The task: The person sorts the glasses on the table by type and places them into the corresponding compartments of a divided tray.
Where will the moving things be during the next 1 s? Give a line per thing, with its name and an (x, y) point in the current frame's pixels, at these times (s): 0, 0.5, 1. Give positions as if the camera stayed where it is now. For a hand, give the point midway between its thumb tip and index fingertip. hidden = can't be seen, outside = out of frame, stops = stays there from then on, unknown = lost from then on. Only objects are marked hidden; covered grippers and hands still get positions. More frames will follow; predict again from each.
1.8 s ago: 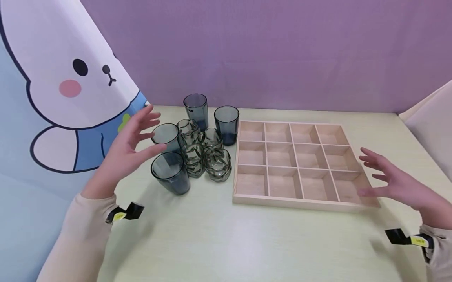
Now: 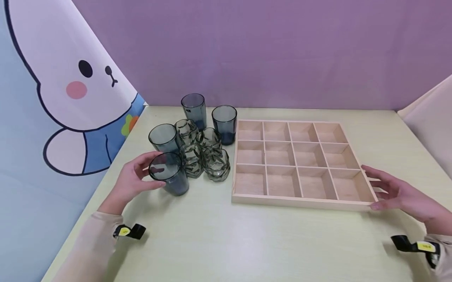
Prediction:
tall blue-gray glass: (169, 174) (168, 171) (185, 161)
left hand: (162, 168) (162, 165) (178, 154)

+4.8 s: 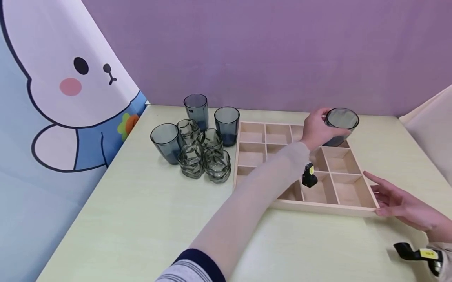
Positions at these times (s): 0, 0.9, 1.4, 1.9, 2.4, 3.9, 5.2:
left hand: (341, 121) (340, 124) (338, 126) (332, 126) (325, 133) (181, 127) (162, 136)

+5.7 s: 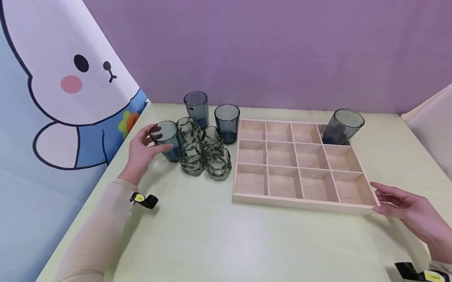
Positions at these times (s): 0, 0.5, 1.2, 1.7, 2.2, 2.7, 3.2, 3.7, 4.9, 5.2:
tall blue-gray glass: (166, 141) (158, 133) (164, 120) (186, 115) (213, 116) (237, 116) (262, 115) (287, 113) (312, 119) (311, 123)
left hand: (162, 134) (152, 124) (157, 111) (180, 106) (208, 105) (234, 103) (260, 101) (286, 100) (314, 109) (311, 115)

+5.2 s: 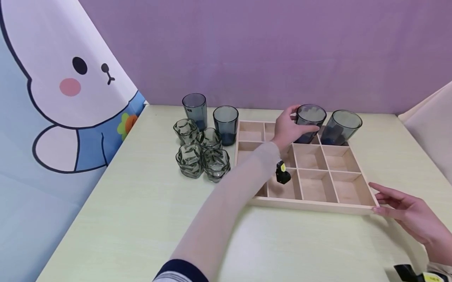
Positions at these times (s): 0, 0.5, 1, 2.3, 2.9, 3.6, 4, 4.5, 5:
left hand: (309, 116) (309, 120) (310, 121) (266, 104) (221, 97) (221, 111) (224, 113) (225, 114) (224, 108)

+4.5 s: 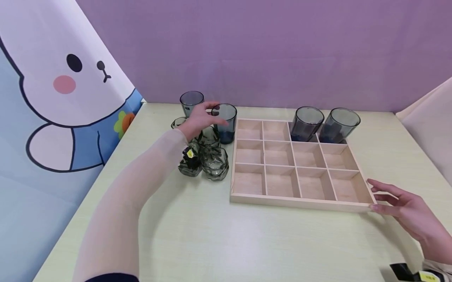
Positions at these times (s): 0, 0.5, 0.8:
tall blue-gray glass: (225, 124) (225, 118) (226, 114)
left hand: (223, 112) (222, 106) (225, 100)

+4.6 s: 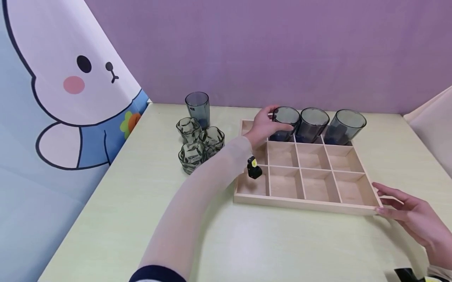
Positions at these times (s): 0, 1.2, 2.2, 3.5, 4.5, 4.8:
tall blue-gray glass: (198, 110) (198, 110) (198, 110) (199, 109) (207, 99) (213, 99)
left hand: (285, 115) (237, 97) (187, 90) (194, 98) (201, 84) (208, 84)

